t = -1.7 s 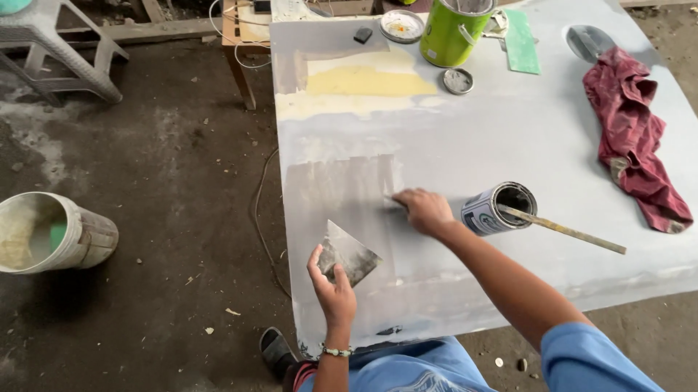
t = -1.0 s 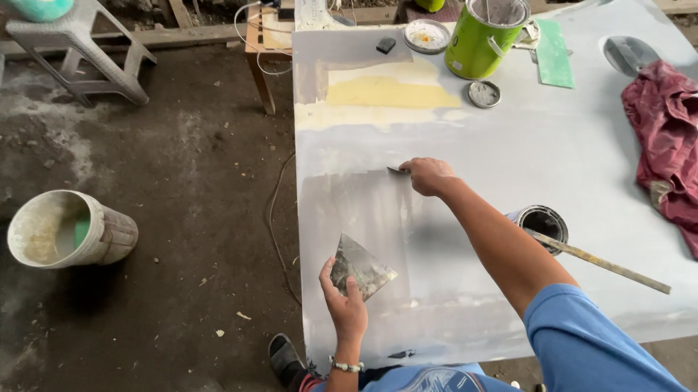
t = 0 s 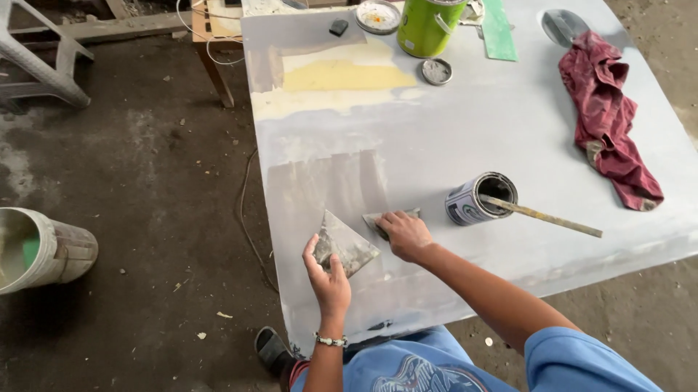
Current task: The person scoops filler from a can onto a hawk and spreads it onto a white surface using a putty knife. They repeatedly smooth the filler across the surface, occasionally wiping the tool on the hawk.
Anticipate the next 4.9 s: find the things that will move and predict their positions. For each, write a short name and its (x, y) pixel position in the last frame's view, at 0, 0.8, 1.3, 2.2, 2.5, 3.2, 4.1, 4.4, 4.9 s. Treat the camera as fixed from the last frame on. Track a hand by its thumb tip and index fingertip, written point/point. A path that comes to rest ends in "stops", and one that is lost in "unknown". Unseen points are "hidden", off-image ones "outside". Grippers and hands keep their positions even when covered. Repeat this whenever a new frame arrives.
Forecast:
mottled triangular metal hawk plate: (342, 246) (342, 268) (355, 250) (350, 232) (353, 225) (354, 248) (358, 272) (352, 265) (357, 264)
dark triangular putty knife: (386, 222) (413, 263) (415, 276) (359, 157) (363, 173) (387, 236) (409, 282) (415, 305) (405, 267)
left hand: (333, 256)/(316, 235) (331, 274)/(312, 256) (345, 254)/(326, 243) (339, 238)/(321, 221) (343, 231)/(327, 212) (343, 257)/(326, 236) (346, 277)/(329, 257) (341, 272)/(324, 254) (346, 270)/(327, 253)
right hand: (392, 235)/(380, 220) (425, 276)/(408, 263) (420, 280)/(412, 263) (376, 160)/(359, 155) (380, 175)/(363, 172) (401, 240)/(383, 235) (415, 285)/(404, 272) (421, 305)/(410, 296) (416, 262)/(405, 254)

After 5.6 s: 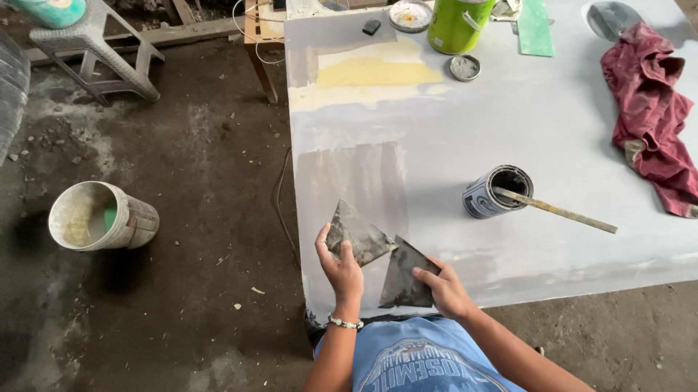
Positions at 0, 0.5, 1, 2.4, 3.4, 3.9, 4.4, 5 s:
mottled triangular metal hawk plate: (356, 234) (355, 242) (351, 256) (291, 270) (262, 245) (263, 271) (270, 259) (264, 257)
dark triangular putty knife: (408, 277) (411, 272) (416, 243) (357, 305) (350, 290) (302, 223) (291, 178) (299, 194)
left hand: (344, 242)/(330, 224) (344, 248)/(330, 229) (340, 260)/(326, 242) (279, 277)/(264, 261) (249, 251)/(236, 233) (248, 275)/(239, 259) (259, 262)/(253, 245) (253, 262)/(245, 246)
right hand: (417, 268)/(408, 261) (416, 270)/(409, 262) (421, 247)/(411, 232) (359, 303)/(350, 292) (355, 284)/(354, 276) (313, 232)/(303, 222) (303, 187)/(293, 174) (296, 207)/(285, 199)

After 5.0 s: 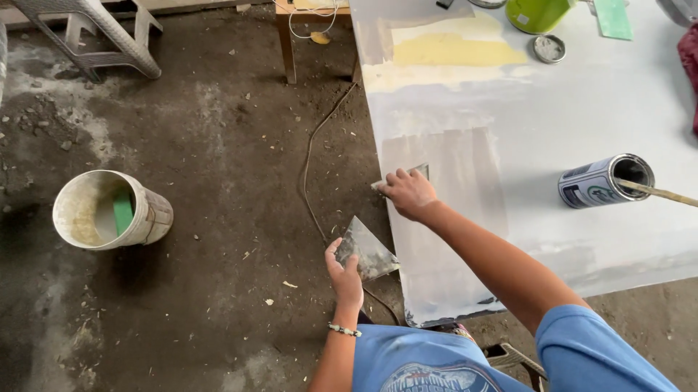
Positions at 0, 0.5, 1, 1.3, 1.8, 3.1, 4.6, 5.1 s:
mottled triangular metal hawk plate: (365, 250) (367, 255) (370, 257) (368, 260) (358, 258) (509, 203) (587, 197) (559, 218)
dark triangular putty knife: (399, 181) (403, 168) (404, 199) (411, 223) (422, 282) hidden (591, 225) (592, 225)
left hand: (354, 256)/(341, 239) (355, 261)/(342, 244) (358, 262)/(346, 245) (356, 265)/(343, 247) (348, 265)/(334, 247) (505, 215)/(495, 211) (586, 205)/(574, 191) (574, 240)/(567, 218)
right hand: (397, 195)/(380, 186) (405, 180)/(387, 170) (408, 214)/(389, 196) (414, 242)/(395, 222) (428, 299)/(405, 279) (581, 259)/(573, 236) (611, 218)/(601, 216) (602, 236)/(593, 215)

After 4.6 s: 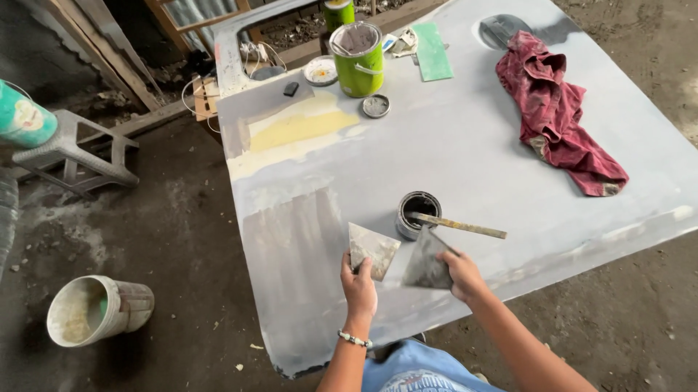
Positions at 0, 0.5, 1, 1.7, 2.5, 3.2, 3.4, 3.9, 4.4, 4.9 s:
mottled triangular metal hawk plate: (372, 249) (358, 271) (321, 282) (278, 319) (261, 333) (263, 329) (263, 334) (245, 331) (204, 365) (220, 342)
dark triangular putty knife: (428, 262) (365, 278) (325, 318) (278, 350) (267, 370) hidden hidden hidden outside (204, 391)
left hand: (367, 258)/(362, 246) (369, 291)/(369, 269) (304, 284)/(326, 273) (257, 326)/(287, 312) (242, 335)/(269, 322) (249, 341)/(275, 322) (245, 345)/(274, 327) (233, 348)/(258, 327) (177, 367)/(206, 344) (205, 350)/(228, 330)
right hand: (441, 252)/(438, 251) (374, 288)/(366, 269) (331, 325)/(321, 305) (288, 357)/(274, 337) (273, 357)/(255, 336) (280, 356)/(260, 337) (279, 361)/(253, 341) (249, 367)/(228, 344) outside/(195, 379) outside/(201, 372)

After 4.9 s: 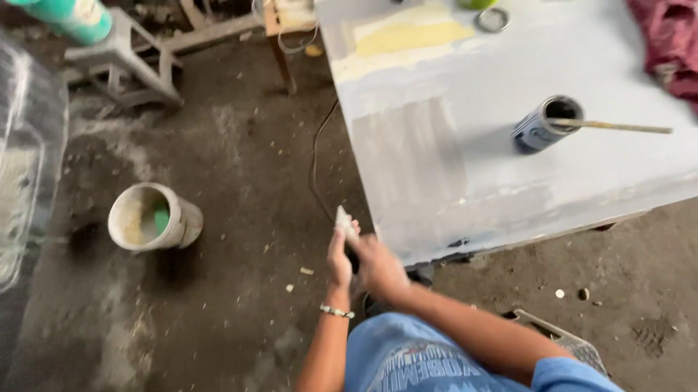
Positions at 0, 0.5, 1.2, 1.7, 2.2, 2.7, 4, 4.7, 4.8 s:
mottled triangular metal hawk plate: (346, 226) (334, 231) (337, 232) (352, 245) (391, 279) (384, 274) (346, 260) (339, 243) (339, 248)
dark triangular putty knife: (352, 257) (371, 247) (338, 258) (354, 259) (381, 227) (383, 253) (347, 224) (333, 207) (345, 221)
left hand: (336, 230)/(350, 219) (318, 232)/(314, 225) (311, 231)/(352, 216) (336, 248)/(359, 235) (389, 247)/(399, 262) (380, 239)/(392, 246) (331, 222)/(333, 228) (317, 208)/(320, 215) (318, 213)/(324, 219)
right hand: (364, 264)/(349, 240) (374, 247)/(368, 233) (352, 263)/(334, 237) (361, 256)/(352, 234) (380, 199)/(391, 209) (374, 228)/(385, 224) (419, 193)/(439, 172) (367, 251)/(349, 231) (354, 252)/(344, 242)

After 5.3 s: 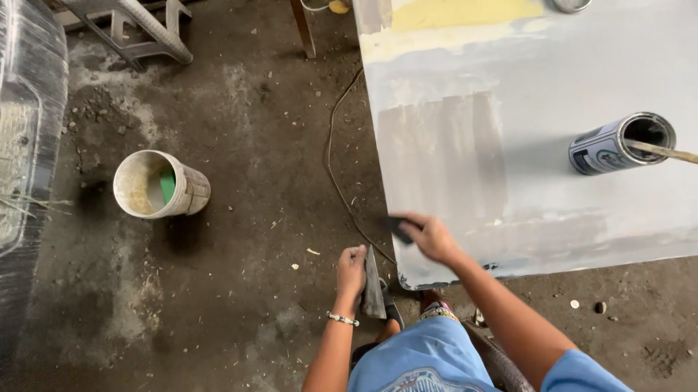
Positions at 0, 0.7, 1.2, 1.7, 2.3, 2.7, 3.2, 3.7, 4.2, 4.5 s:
mottled triangular metal hawk plate: (372, 286) (371, 300) (372, 280) (383, 269) (380, 255) (385, 254) (395, 245) (398, 244) (382, 257) (380, 262)
dark triangular putty knife: (400, 228) (417, 222) (405, 244) (405, 234) (402, 208) (404, 168) (396, 187) (396, 193) (370, 208) (369, 210)
left hand: (362, 247)/(364, 252) (366, 260)/(370, 266) (357, 254)/(369, 256) (363, 250)/(371, 252) (357, 246)/(363, 241) (362, 247)/(366, 239) (371, 238)/(378, 231) (389, 207)/(390, 216) (367, 224)/(373, 232) (366, 226)/(370, 233)
right hand: (402, 227)/(394, 217) (421, 245)/(399, 222) (413, 264)/(387, 246) (421, 247)/(393, 232) (416, 233)/(391, 224) (410, 191)/(389, 176) (408, 205)/(383, 200) (416, 161)/(413, 156) (372, 154)/(369, 127) (392, 215)/(372, 198)

